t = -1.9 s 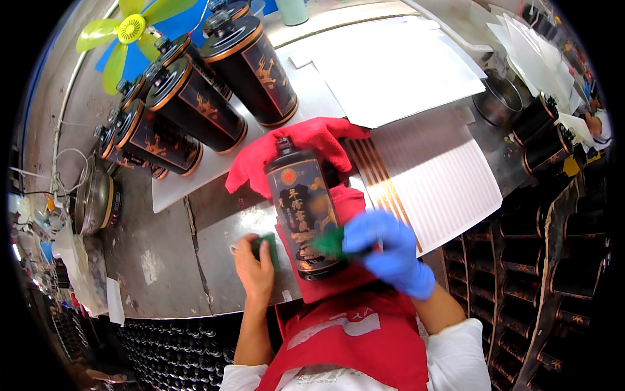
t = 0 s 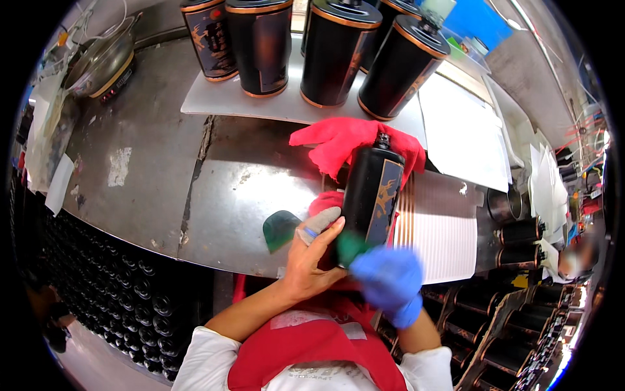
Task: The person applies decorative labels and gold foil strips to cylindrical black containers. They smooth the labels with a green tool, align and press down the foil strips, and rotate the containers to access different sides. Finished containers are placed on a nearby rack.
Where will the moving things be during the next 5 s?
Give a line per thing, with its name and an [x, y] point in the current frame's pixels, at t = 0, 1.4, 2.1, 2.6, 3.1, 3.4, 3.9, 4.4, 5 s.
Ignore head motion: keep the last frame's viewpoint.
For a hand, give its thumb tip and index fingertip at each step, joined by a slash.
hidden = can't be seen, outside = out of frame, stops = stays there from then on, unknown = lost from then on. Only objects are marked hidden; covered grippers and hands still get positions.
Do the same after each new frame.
black labelled bottle: [372, 200] [367, 206] [364, 209] [360, 208] [365, 208] [368, 208] stops
green squeegee card: [351, 248] [362, 199] [390, 310] [433, 323] [458, 306] [487, 296] [542, 277] [503, 250] [487, 229]
gold foil strip: hidden hidden [399, 229] [426, 259] [439, 250] [460, 240] [490, 246] [433, 203] [423, 177]
left hand: [352, 261]/[343, 219] [352, 270]/[332, 222] [351, 269]/[341, 204] [349, 265]/[338, 208] [350, 261]/[346, 215] [350, 267]/[345, 229] [456, 258]/[458, 258] [362, 190]/[352, 192] [367, 155]/[360, 155]
right hand: [366, 268]/[366, 263] [386, 220]/[373, 209] [404, 279]/[400, 282] [443, 291]/[436, 291] [458, 272]/[461, 273] [485, 257]/[490, 257] [521, 237]/[522, 231] [497, 210]/[494, 212] [480, 192]/[477, 198]

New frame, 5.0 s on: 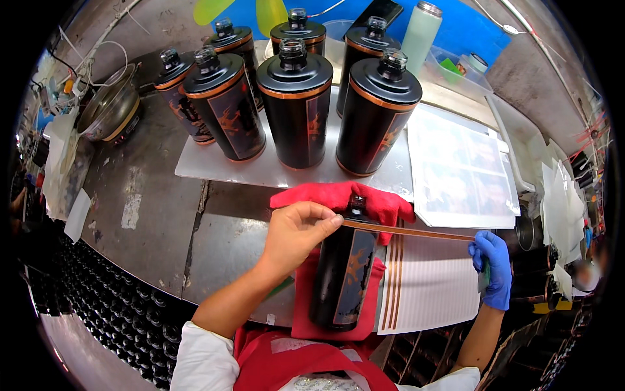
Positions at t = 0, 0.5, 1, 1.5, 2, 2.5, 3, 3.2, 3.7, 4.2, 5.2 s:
green squeegee card: [484, 276] [481, 274] [481, 278] [466, 271] [439, 275] [420, 276] [446, 276] [435, 272] [403, 269] [392, 274] [384, 287]
gold foil strip: [408, 232] [407, 231] [405, 232] [392, 227] [372, 228] [365, 229] [376, 225] [369, 226] [354, 226] [350, 225] [355, 226]
left hand: [339, 219]/[334, 218] [338, 218]/[332, 214] [338, 215]/[323, 215] [356, 340]/[373, 305] [345, 339]/[347, 298] [338, 344]/[332, 295] [356, 318]/[373, 300] [354, 319]/[372, 300] [350, 343]/[350, 299] [357, 343]/[357, 293] [350, 219]/[323, 176]
right hand: [478, 236]/[475, 242] [476, 236]/[473, 243] [476, 241]/[473, 245] [461, 237]/[457, 243] [432, 239]/[431, 243] [407, 238]/[404, 240] [436, 227]/[436, 228] [426, 232]/[426, 232] [389, 229]/[387, 232] [375, 228]/[374, 232] [375, 246]/[372, 250]

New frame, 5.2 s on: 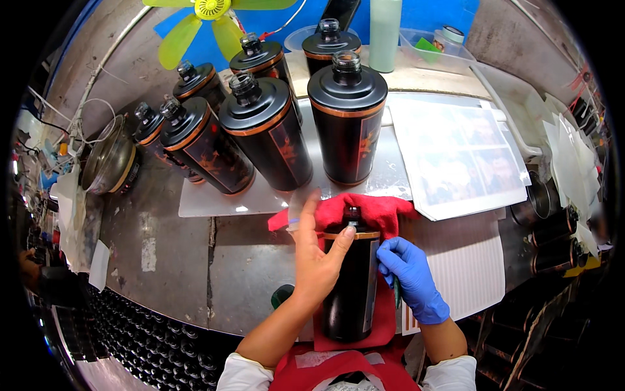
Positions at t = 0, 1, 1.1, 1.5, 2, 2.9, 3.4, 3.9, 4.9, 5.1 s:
green squeegee card: [396, 290] [397, 293] [397, 292] [397, 293] [397, 293] [363, 233] [400, 251] [401, 247] [396, 245] [392, 238]
gold foil strip: [355, 236] [354, 240] [354, 240] [354, 239] [354, 240] [340, 228] [353, 231] stops
left hand: [349, 230]/[315, 192] [346, 232]/[320, 195] [344, 230]/[318, 197] [349, 232]/[317, 191] [350, 230]/[316, 192] [366, 328]/[365, 293] [350, 333]/[316, 281] [351, 341]/[322, 287] [355, 338]/[334, 295] [369, 341]/[345, 300]
right hand: [380, 251]/[379, 256] [379, 256]/[379, 259] [379, 255]/[379, 259] [380, 254]/[380, 260] [381, 254]/[379, 260] [375, 241]/[382, 211] [399, 240]/[406, 218] [400, 238]/[408, 216] [395, 235]/[403, 214] [392, 232]/[400, 208]

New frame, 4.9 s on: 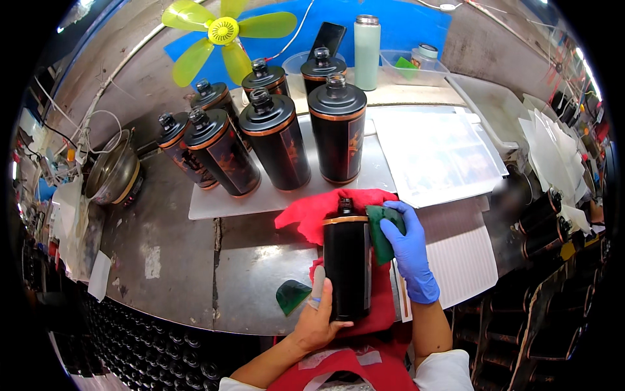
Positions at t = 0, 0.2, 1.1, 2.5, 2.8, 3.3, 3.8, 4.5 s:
green squeegee card: [384, 231] [380, 224] [423, 327] [458, 343] [457, 350] [452, 367] [462, 328] [468, 320]
gold foil strip: hidden hidden [403, 262] [429, 291] [418, 299] [398, 349] [389, 313] [398, 308]
left hand: [356, 323]/[333, 280] [370, 324]/[343, 279] [345, 306]/[320, 265] [353, 309]/[325, 266] [360, 316]/[333, 271] [364, 353]/[364, 350] [330, 321]/[329, 322] [339, 315]/[334, 315]
right hand: [382, 222]/[387, 204] [378, 218]/[384, 198] [432, 303]/[432, 291] [456, 313]/[451, 312] [443, 311]/[445, 306] [428, 347]/[425, 338] [453, 299]/[454, 299] [461, 291]/[462, 291]

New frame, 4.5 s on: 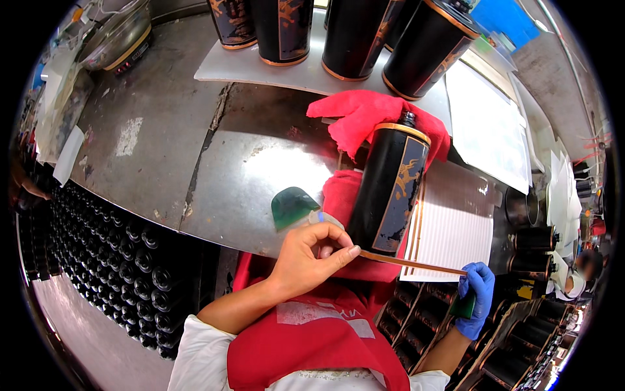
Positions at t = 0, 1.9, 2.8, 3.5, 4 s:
black labelled bottle: [390, 188] [377, 190] [386, 189] [392, 190] [378, 187]
green squeegee card: [464, 305] [437, 294] [457, 305] [454, 300] [425, 291]
gold foil strip: [412, 264] [376, 261] [408, 269] [397, 263] [370, 259]
left hand: [354, 251]/[347, 249] [355, 267]/[346, 185] [365, 249]/[375, 197] [383, 270]/[377, 191] [362, 273]/[350, 186]
right hand: [468, 272]/[467, 272] [429, 260]/[429, 261] [460, 278]/[460, 276] [455, 270]/[456, 270] [416, 258]/[418, 259]

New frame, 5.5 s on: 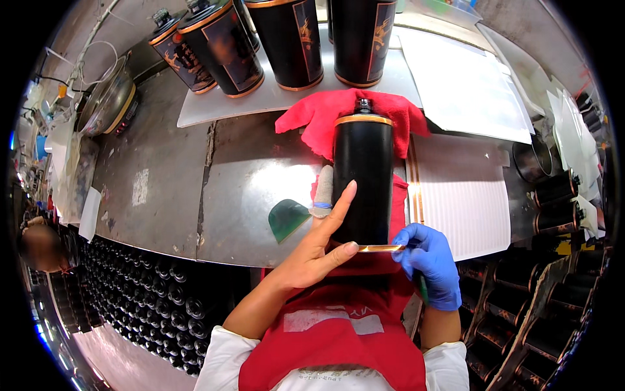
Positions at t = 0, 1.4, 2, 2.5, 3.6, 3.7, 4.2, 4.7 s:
green squeegee card: [422, 285] [412, 275] [403, 278] [400, 281] [385, 267] [423, 268] [393, 265] [388, 263]
gold foil strip: [379, 248] [360, 250] [366, 250] [366, 251] [350, 245] [360, 247] [350, 247] [349, 249]
left hand: [358, 248]/[354, 189] [353, 260]/[326, 188] [360, 246]/[332, 181] [358, 247]/[330, 176] [358, 250]/[348, 181] [361, 255]/[353, 183] [344, 247]/[328, 183] [344, 251]/[330, 182]
right hand: [402, 250]/[399, 246] [390, 236]/[391, 234] [383, 240]/[390, 232] [382, 247]/[390, 236] [388, 260]/[399, 240] [422, 260]/[437, 244] [388, 258]/[403, 237] [388, 254]/[397, 235]

